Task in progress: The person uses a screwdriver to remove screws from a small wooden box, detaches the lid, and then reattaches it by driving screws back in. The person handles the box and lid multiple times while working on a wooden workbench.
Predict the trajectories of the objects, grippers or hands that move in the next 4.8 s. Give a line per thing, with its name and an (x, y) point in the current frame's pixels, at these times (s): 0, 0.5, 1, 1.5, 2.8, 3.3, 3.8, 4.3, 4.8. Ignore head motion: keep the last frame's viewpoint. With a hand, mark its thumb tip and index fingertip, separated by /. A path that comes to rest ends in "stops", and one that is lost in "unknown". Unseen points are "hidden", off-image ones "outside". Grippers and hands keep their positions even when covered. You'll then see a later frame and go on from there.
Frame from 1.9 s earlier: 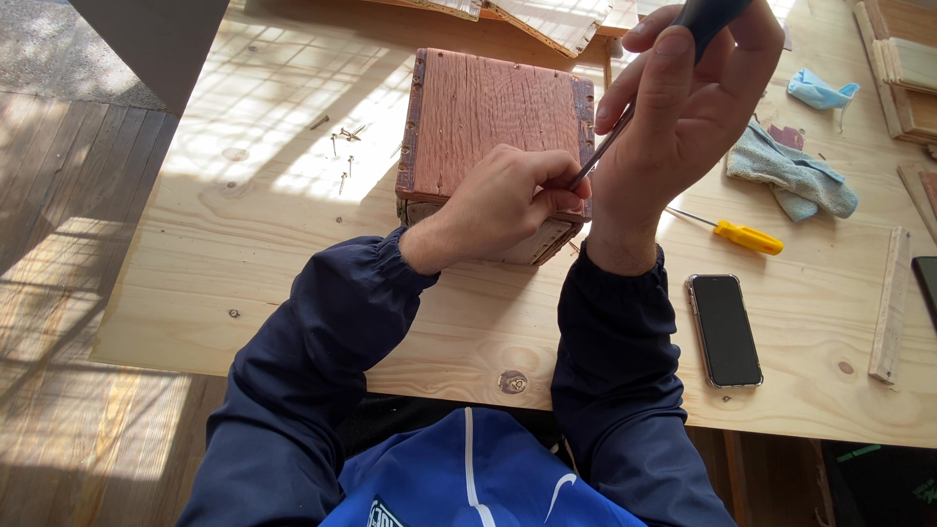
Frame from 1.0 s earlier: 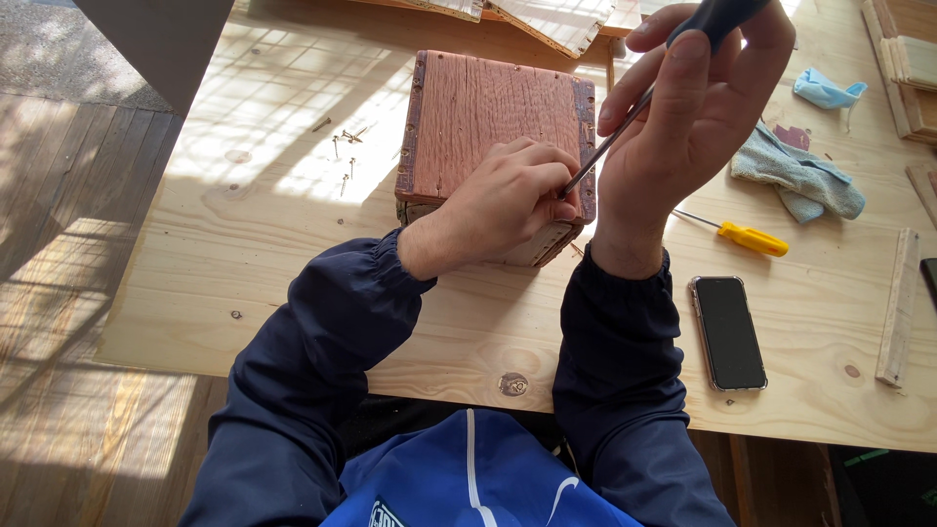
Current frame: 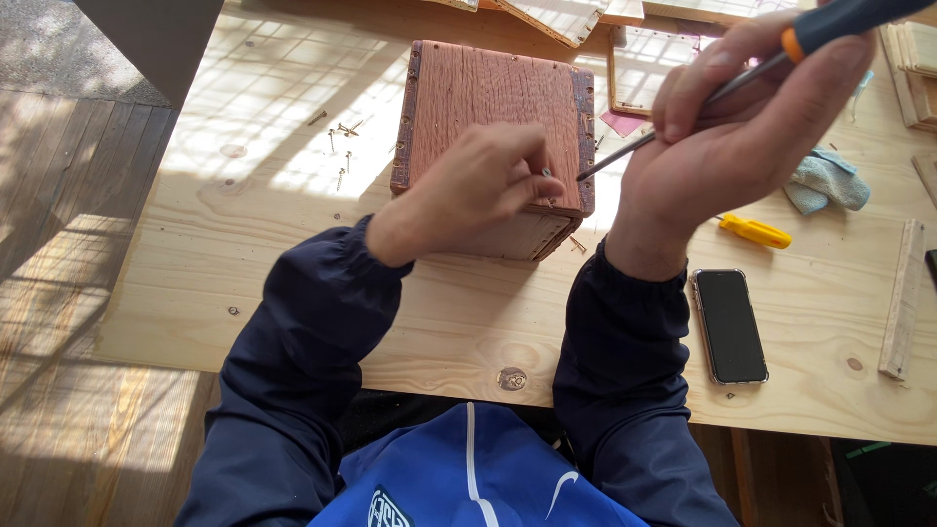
screwdriver with dark blue and orange handle: (794, 45) (695, 47) (670, 51) (645, 44) (553, 53) (533, 66) (541, 69) (539, 57) (546, 60)
left hand: (560, 193)/(543, 184) (364, 85)/(364, 91) (365, 96)/(339, 140) (428, 100)/(402, 124) (504, 183)/(512, 189) (507, 191)/(511, 189) (519, 195)/(502, 178) (518, 198)/(507, 171) (517, 197)/(508, 189)
right hand: (847, 53)/(744, 66) (737, 32)/(700, 9) (706, 35)/(676, 9) (679, 26)/outside (565, 44)/(572, 36) (564, 62)/(525, 28) (618, 59)/(525, 17) (562, 56)/(527, 27) (601, 53)/(510, 52)

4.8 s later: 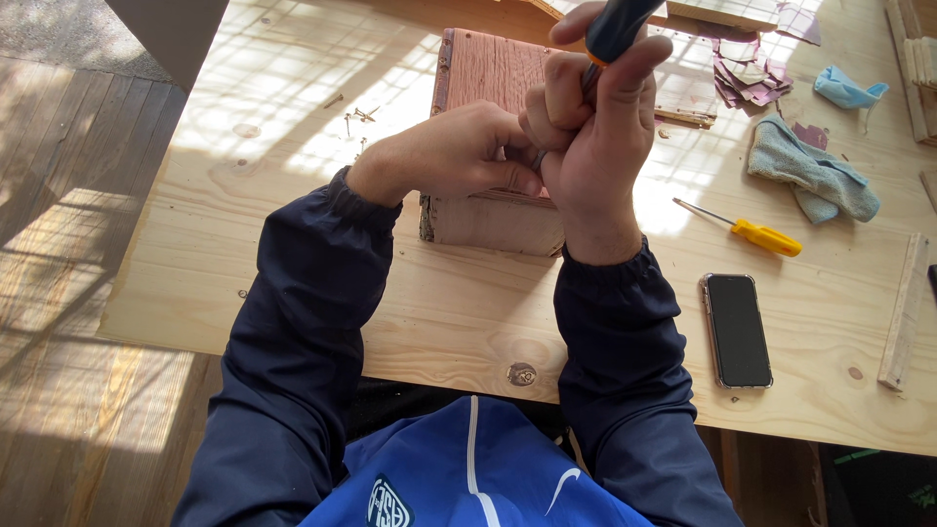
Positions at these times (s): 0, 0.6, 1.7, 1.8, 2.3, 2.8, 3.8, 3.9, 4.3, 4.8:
screwdriver with dark blue and orange handle: (599, 56) (597, 47) (593, 25) (589, 21) (600, 24) (639, 36) (774, 34) (757, 31) (699, 43) (637, 60)
small metal screw: hidden hidden hidden hidden hidden (523, 184) (412, 131) stops
left hand: (543, 194)/(533, 185) (543, 199)/(524, 181) (536, 189)/(523, 176) (549, 201)/(516, 164) (544, 217)/(530, 165) (535, 213)/(518, 186) (386, 114)/(374, 118) (386, 103)/(373, 113) (450, 93)/(436, 114) (485, 84)/(432, 102)
right hand: (661, 52)/(558, 46) (612, 55)/(567, 38) (571, 41)/(533, 29) (569, 43)/(529, 27) (575, 42)/(535, 33) (614, 34)/(573, 10) outside/(699, 21) outside/(679, 25) (663, 27)/(653, 50) (608, 37)/(607, 90)

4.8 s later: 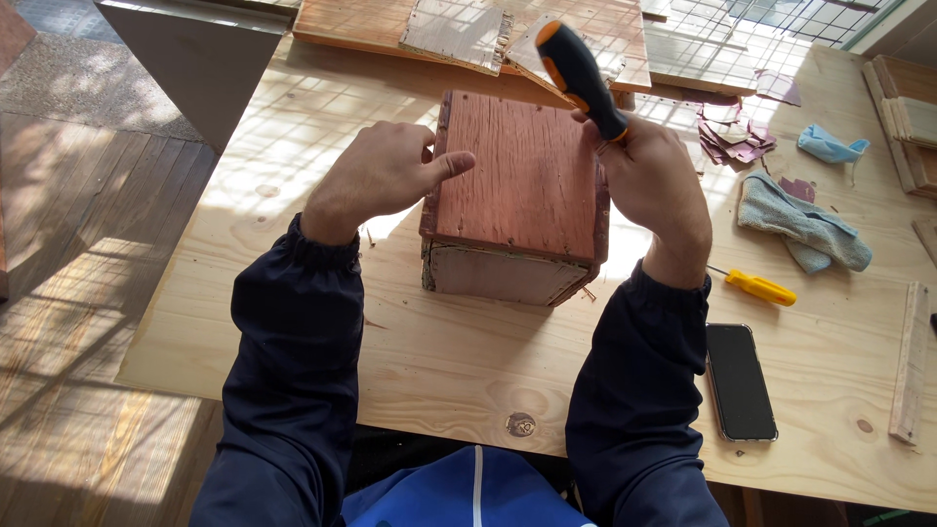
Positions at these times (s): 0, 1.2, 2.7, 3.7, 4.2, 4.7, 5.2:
screwdriver with dark blue and orange handle: (616, 135) (605, 129) (623, 138) (757, 157) (697, 153) (685, 164) (653, 168)
reddish wooden lid panel: (517, 174) (300, 77) hidden (323, 127) stops
small metal screw: hidden hidden hidden hidden (568, 235) (550, 263) hidden
left hand: (481, 156)/(434, 169) (254, 101)/(230, 95) unknown
right hand: (589, 116)/(591, 159) (570, 111)/(543, 115) (585, 111)/(589, 171) (733, 106)/(727, 152) (663, 106)/(634, 120) (729, 141)/(637, 116) (690, 150)/(658, 133)

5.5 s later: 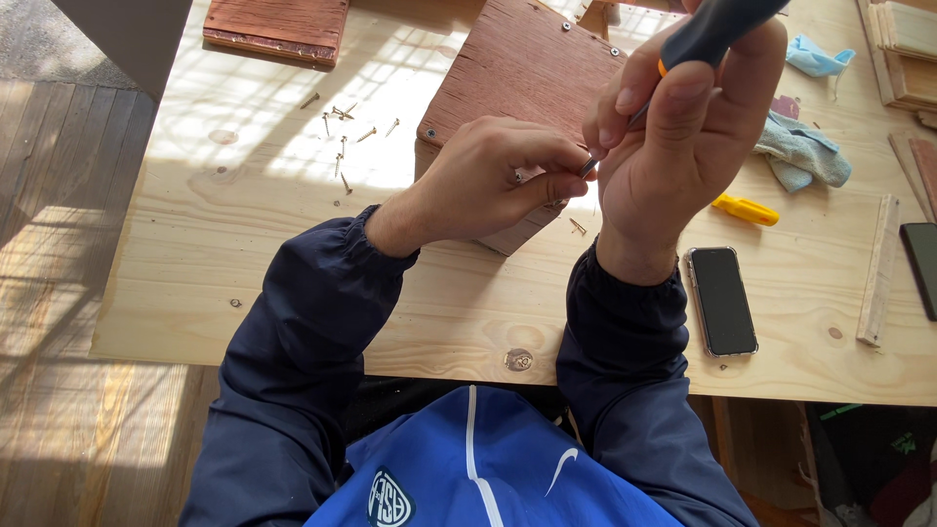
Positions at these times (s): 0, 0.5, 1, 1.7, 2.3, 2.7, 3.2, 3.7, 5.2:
screwdriver with dark blue and orange handle: (671, 69) (684, 79) (663, 63) (659, 78) (693, 51) (683, 68) (674, 89) (686, 64) (715, 56)
left hand: (585, 187)/(586, 175) (580, 175)/(584, 171) (570, 170)/(579, 174) (568, 177)/(561, 164) (564, 176)/(571, 179) (580, 183)/(558, 170) (583, 187)/(557, 170) (583, 183)/(567, 175) (577, 181)/(558, 175)
right hand: (698, 70)/(701, 19) (678, 72)/(712, 71) (666, 50)/(690, 58) (724, 68)/(636, 30) (727, 53)/(696, 18) (773, 58)/(640, 53) (762, 86)/(648, 44) (737, 69)/(691, 20) (795, 53)/(672, 28)

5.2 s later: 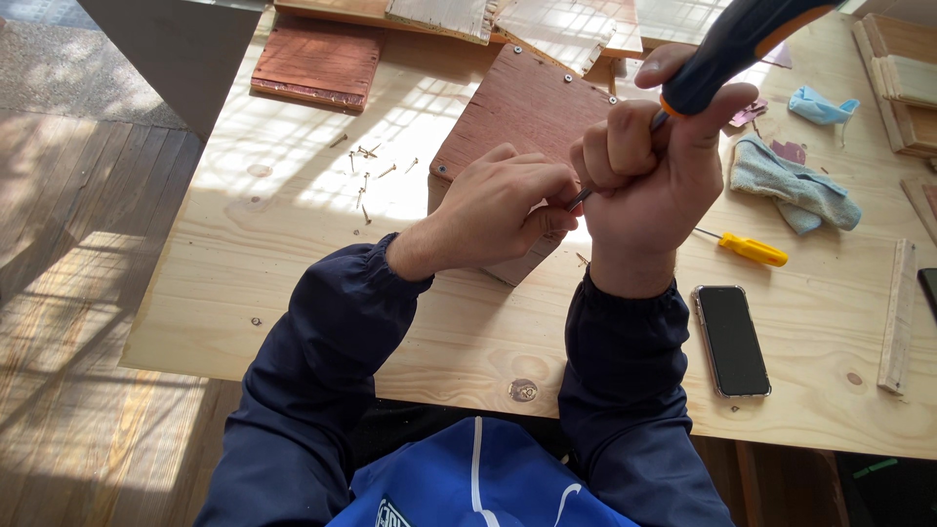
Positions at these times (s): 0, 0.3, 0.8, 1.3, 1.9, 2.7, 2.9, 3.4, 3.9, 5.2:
screwdriver with dark blue and orange handle: (674, 107) (680, 88) (655, 112) (663, 122) (685, 116) (673, 111) (666, 111) (660, 129) (651, 145) (657, 100)
left hand: (574, 216)/(556, 210) (576, 215)/(554, 207) (566, 213)/(559, 216) (574, 213)/(555, 211) (580, 226)/(556, 215) (574, 211)/(564, 209) (571, 209)/(562, 212) (573, 213)/(580, 216) (570, 213)/(582, 217) (574, 218)/(551, 211)
right hand: (739, 106)/(638, 84) (700, 94)/(676, 45) (703, 122)/(638, 60) (727, 113)/(628, 80) (714, 106)/(759, 48) (686, 119)/(700, 100) (658, 114)/(702, 110) (633, 123)/(707, 135) (622, 138)/(706, 154) (695, 104)/(657, 83)

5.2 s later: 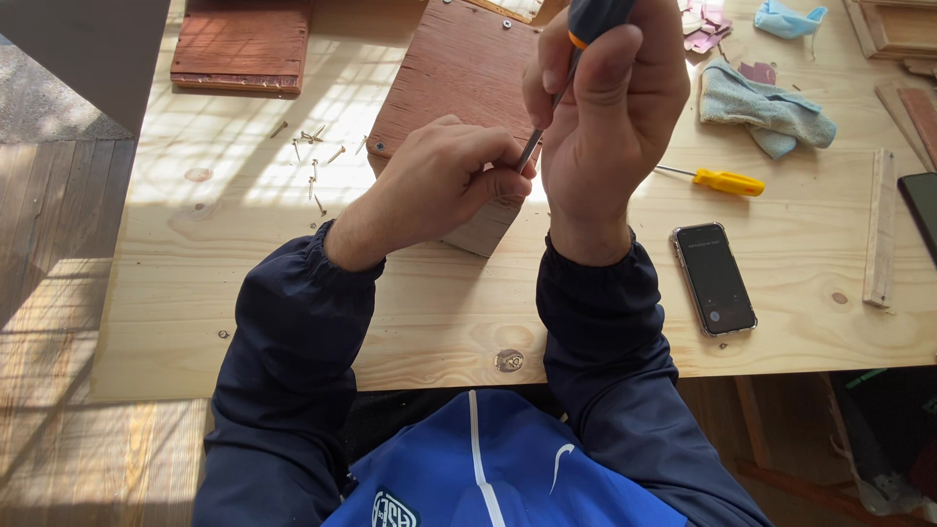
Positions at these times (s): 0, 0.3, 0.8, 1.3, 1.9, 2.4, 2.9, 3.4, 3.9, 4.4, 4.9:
screwdriver with dark blue and orange handle: (581, 38) (605, 38) (594, 65) (610, 32) (621, 38) (588, 12) (547, 29) (583, 23) (604, 64) (740, 17) (535, 29)
left hand: (529, 181)/(504, 177) (538, 187)/(502, 175) (532, 187)/(512, 181) (539, 185)/(507, 175) (524, 177)/(521, 174) (539, 182)/(503, 172) (524, 183)/(507, 163) (535, 190)/(510, 178) (540, 209)/(503, 187) (379, 65)/(369, 80) (312, 90)/(304, 117)
right hand: (621, 37)/(582, 16) (666, 28)/(578, 90) (679, 55)/(573, 17) (654, 32)/(612, 67) (685, 35)/(609, 112) (590, 31)/outside (546, 55)/(548, 0) (578, 42)/(558, 11) (633, 36)/(593, 61) (778, 13)/(699, 91) (552, 25)/(516, 52)

